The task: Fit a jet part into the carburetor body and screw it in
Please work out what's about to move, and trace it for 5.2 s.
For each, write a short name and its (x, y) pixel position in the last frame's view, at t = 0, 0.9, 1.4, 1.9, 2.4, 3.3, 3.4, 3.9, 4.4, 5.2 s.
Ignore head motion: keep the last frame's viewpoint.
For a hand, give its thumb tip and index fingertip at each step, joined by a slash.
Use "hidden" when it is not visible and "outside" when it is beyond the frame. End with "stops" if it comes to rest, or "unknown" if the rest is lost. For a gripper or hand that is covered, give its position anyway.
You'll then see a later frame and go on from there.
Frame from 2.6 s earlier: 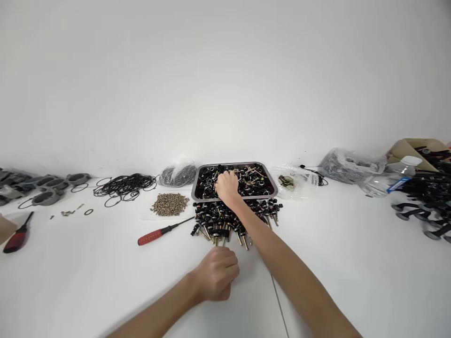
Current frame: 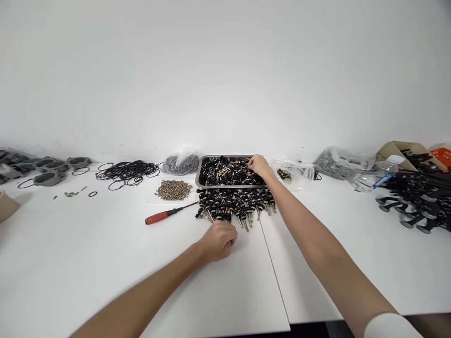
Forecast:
right hand: (250, 168)/(248, 168) (268, 161)/(268, 163) (286, 165)/(283, 166) (236, 179)/(233, 166) (242, 176)/(238, 170) (224, 182)/(220, 175) (226, 181)/(222, 177) (250, 165)/(243, 163) (233, 171)/(228, 174) (231, 171)/(229, 172)

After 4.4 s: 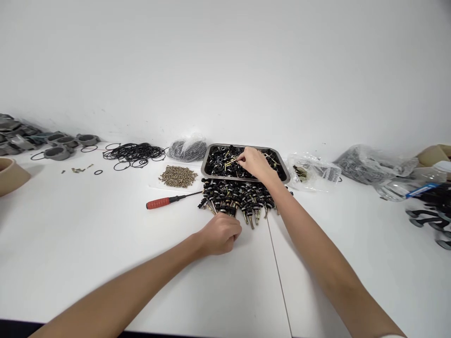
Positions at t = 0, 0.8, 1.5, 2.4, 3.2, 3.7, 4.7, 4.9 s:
brass jet shaft with black head: hidden hidden hidden (248, 160) (216, 176) (216, 179) stops
small brass disc: hidden hidden hidden hidden hidden (221, 181) (225, 198) (225, 198)
left hand: (225, 235)/(228, 241) (225, 237)/(228, 242) (225, 236)/(228, 241) (226, 234)/(228, 243) (218, 178)/(215, 180) stops
right hand: (241, 161)/(236, 164) (239, 162)/(237, 163) (252, 154)/(251, 157) (250, 162)/(247, 162) (220, 178)/(211, 178) (219, 177)/(212, 178) (300, 166)/(297, 165) (275, 161)/(271, 161)

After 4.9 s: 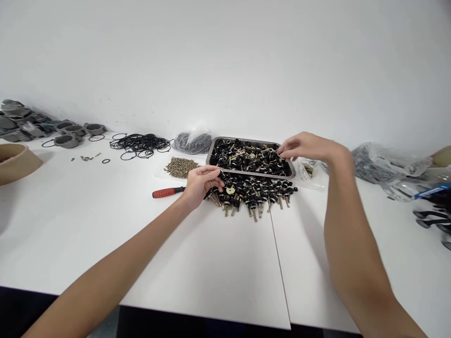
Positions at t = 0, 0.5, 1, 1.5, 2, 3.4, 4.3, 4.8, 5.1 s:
brass jet shaft with black head: (221, 175) (212, 165) (212, 163) (215, 166) stops
small brass disc: (230, 191) (230, 191) (255, 165) (309, 168) hidden hidden hidden hidden hidden
left hand: (224, 171)/(221, 171) (218, 166)/(211, 161) (217, 165)/(210, 162) (221, 167)/(214, 164) stops
right hand: (282, 155)/(277, 155) (232, 194)/(236, 189) (257, 166)/(265, 168) (288, 144)/(286, 145) (254, 156)/(252, 157) (240, 157)/(242, 162) (239, 156)/(237, 159) (237, 156)/(237, 160) (234, 158)/(235, 162)

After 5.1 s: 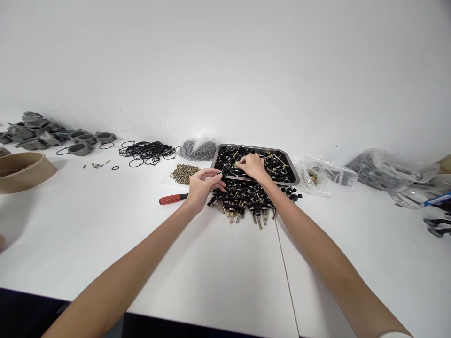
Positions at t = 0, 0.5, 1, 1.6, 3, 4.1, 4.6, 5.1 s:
small brass disc: (237, 165) (254, 153) (329, 175) hidden hidden hidden hidden hidden
left hand: (225, 175)/(220, 173) (225, 174)/(219, 172) (226, 174)/(219, 172) (225, 174)/(218, 168) (291, 170)/(286, 158) (271, 160)/(270, 154) (258, 153)/(260, 153) (246, 140)/(253, 151)
right hand: (238, 164)/(238, 168) (256, 151)/(255, 154) unknown

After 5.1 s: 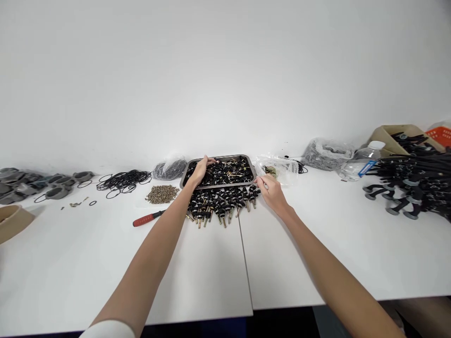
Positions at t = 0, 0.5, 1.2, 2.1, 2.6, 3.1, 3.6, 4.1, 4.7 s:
grey metal carburetor body: hidden hidden hidden hidden (101, 203) (101, 203) (101, 203) (85, 202) (142, 223)
brass jet shaft with black head: hidden hidden hidden hidden hidden (183, 212) (183, 233) stops
left hand: (207, 155)/(217, 162) (231, 175)/(230, 163) (166, 201)/(165, 205) (162, 196)/(157, 204) (173, 202)/(170, 203) (184, 214)/(180, 215) (186, 229)/(182, 227) (121, 195)/(113, 180) (139, 213)/(137, 206)

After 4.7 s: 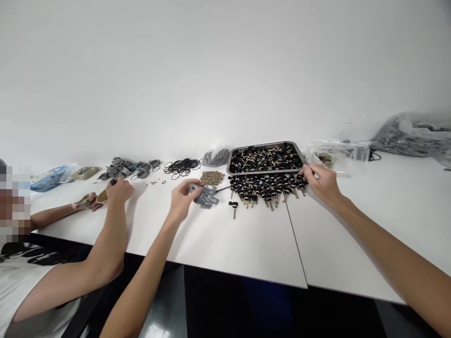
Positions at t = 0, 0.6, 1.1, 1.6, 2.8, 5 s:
grey metal carburetor body: (206, 196) (275, 227) (272, 227) (264, 224) stops
brass jet shaft with black head: (234, 208) (234, 208) (234, 206) (236, 219) (245, 229) (256, 228)
left hand: (202, 188)/(200, 183) (263, 230)/(266, 209) (238, 208)/(240, 202) (236, 217)/(230, 218) (249, 232)/(245, 234) unknown
right hand: (305, 168)/(303, 177) (296, 171)/(298, 183) (286, 254)/(252, 210) (268, 249)/(248, 210) (263, 246)/(248, 208) (272, 214)/(275, 217)

